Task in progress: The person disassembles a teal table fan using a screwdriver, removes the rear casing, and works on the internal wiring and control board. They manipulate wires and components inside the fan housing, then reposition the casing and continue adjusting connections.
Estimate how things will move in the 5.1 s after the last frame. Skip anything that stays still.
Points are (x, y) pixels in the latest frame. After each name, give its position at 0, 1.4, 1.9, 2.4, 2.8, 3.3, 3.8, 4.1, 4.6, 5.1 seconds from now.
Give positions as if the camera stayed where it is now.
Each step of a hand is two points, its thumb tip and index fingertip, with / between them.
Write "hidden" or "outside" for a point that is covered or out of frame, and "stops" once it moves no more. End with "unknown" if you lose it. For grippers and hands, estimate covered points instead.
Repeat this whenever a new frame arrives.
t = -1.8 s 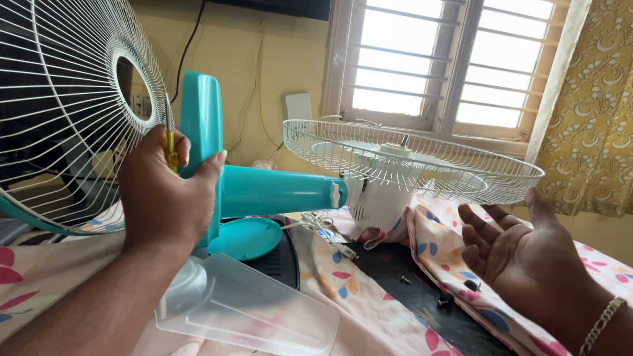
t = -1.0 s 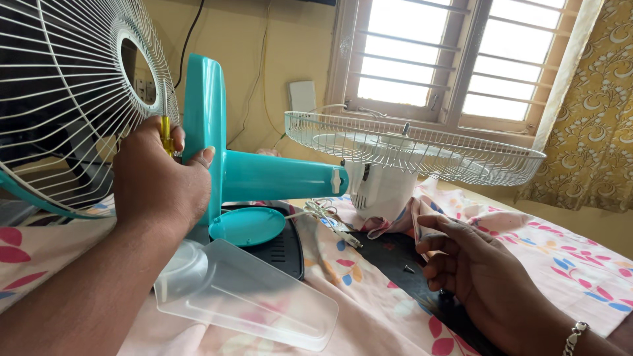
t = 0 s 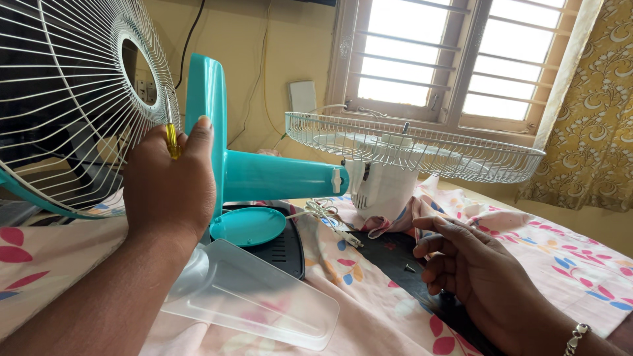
teal table fan body with rear grille: (289, 179) (261, 170) (289, 176) (287, 180) (288, 180) (288, 182) (296, 174) (298, 180) (296, 180) (302, 180)
yellow-handled screwdriver: (172, 136) (365, 214) (369, 217) (373, 216) (368, 213) (366, 211) (395, 208) (416, 215) (401, 227) (391, 240)
left hand: (203, 122)/(197, 154) (354, 148)/(327, 154) (233, 163)/(195, 158) (226, 181)/(215, 184) (226, 181)/(215, 184) (225, 185)/(216, 189) (250, 160)/(231, 168) (255, 165)/(234, 178) (252, 174)/(254, 163) (261, 195)/(250, 193)
right hand: (445, 218)/(414, 224) (382, 230)/(364, 229) (393, 234)/(376, 241) (391, 227)/(377, 233) (383, 224)/(388, 249) (379, 224)/(375, 240) (410, 210)/(412, 234) (430, 221)/(440, 248) (413, 225)/(422, 270) (412, 241)/(422, 285)

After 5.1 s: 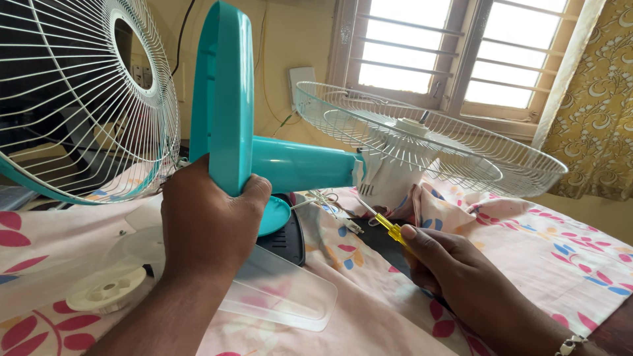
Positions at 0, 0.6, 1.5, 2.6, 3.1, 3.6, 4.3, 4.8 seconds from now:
teal table fan body with rear grille: (299, 166) (315, 160) (315, 170) (333, 179) (336, 184) (321, 196) (339, 183) (344, 184)
yellow-handled screwdriver: (390, 227) (416, 211) (453, 129) (489, 162) (436, 275) (436, 275) hidden hidden
left hand: (257, 181)/(246, 180) (280, 180)/(276, 178) (199, 121)/(230, 133) (224, 171)/(184, 168) (227, 179)/(174, 186) (212, 172)/(186, 183) (219, 185)/(168, 158) (223, 186)/(173, 155)
right hand: (411, 228)/(420, 272) (434, 219)/(416, 248) (418, 182)/(436, 160) (488, 207)/(485, 192) (450, 259)/(460, 242) (294, 174)/(301, 93) (382, 199)/(367, 195) (400, 204)/(391, 206)

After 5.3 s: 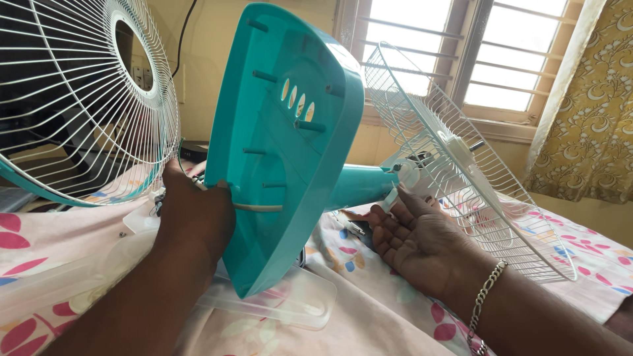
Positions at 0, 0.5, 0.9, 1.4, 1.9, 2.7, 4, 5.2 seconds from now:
teal table fan body with rear grille: (344, 186) (323, 181) (322, 181) (322, 181) (321, 181) stops
left hand: (222, 188)/(176, 158) (215, 178)/(172, 140) (214, 181)/(173, 143) (213, 183)/(175, 142) (213, 184)/(175, 142) (215, 181)/(181, 146) (210, 178)/(207, 150) (210, 186)/(215, 158)
right hand: (405, 188)/(390, 204) (393, 189)/(386, 204) (393, 188)/(384, 201) (383, 181)/(376, 216) (371, 197)/(381, 208) (395, 186)/(365, 214) (368, 202)/(377, 202) (379, 195)/(377, 201)

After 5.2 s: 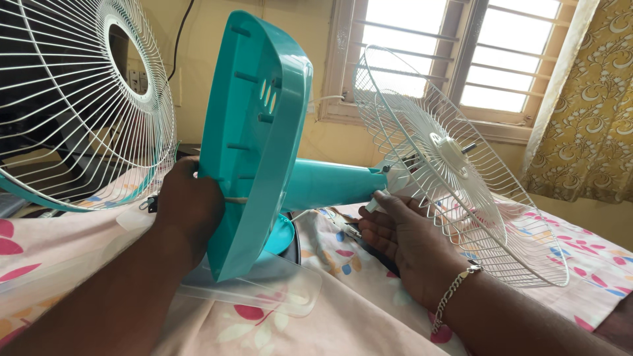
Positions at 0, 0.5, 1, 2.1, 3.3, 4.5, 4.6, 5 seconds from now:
right hand: (377, 196)/(375, 201) (384, 192)/(376, 204) (370, 206)/(371, 208) (370, 205)/(375, 204) (373, 200)/(371, 209) (369, 207)/(375, 202) (369, 208)/(373, 204) (385, 202)/(378, 195)

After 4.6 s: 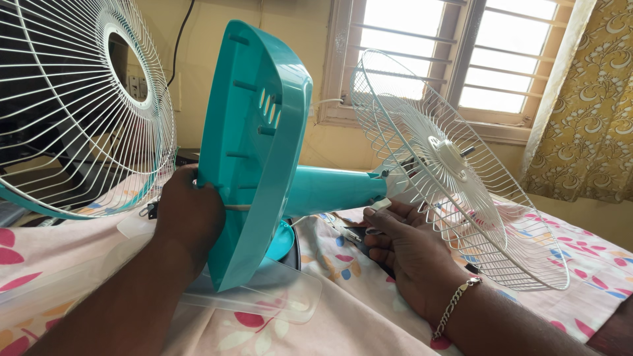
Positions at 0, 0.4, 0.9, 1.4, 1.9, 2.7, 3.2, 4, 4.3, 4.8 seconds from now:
right hand: (369, 213)/(373, 209) (385, 207)/(378, 200) (370, 214)/(375, 210) (383, 205)/(376, 206) (376, 208)/(373, 212) (375, 209)/(379, 212) (374, 211)/(377, 210) stops

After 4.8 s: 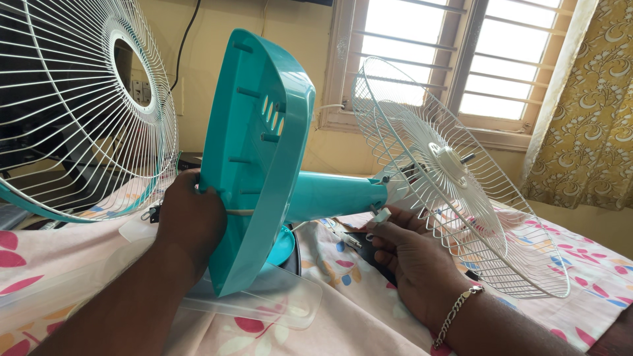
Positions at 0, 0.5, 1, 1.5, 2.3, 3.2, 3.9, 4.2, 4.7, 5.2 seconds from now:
teal table fan body with rear grille: (316, 196) (317, 196) (316, 196) (317, 195) (315, 195) (317, 195) (318, 194) (329, 189) (354, 188) (343, 191)
bolt with white wing knob: (381, 216) (374, 225) (354, 253) (367, 252) (360, 265) (364, 259) (366, 275) stops
left hand: (210, 191)/(211, 174) (210, 193)/(211, 175) (210, 192)/(213, 174) (213, 192)/(215, 174) (210, 191)/(211, 171) (213, 189)/(213, 171) (210, 184)/(214, 172) (219, 152)/(232, 165) (227, 141)/(235, 149) (219, 143)/(227, 157)
right hand: (375, 222)/(376, 212) (373, 225)/(380, 222) (341, 260)/(348, 258) (363, 276)/(355, 222) (363, 253)/(366, 227) (370, 248)/(362, 252) (367, 248)/(364, 235) (379, 202)/(377, 216) (374, 175)/(372, 191) (371, 211)/(365, 214)

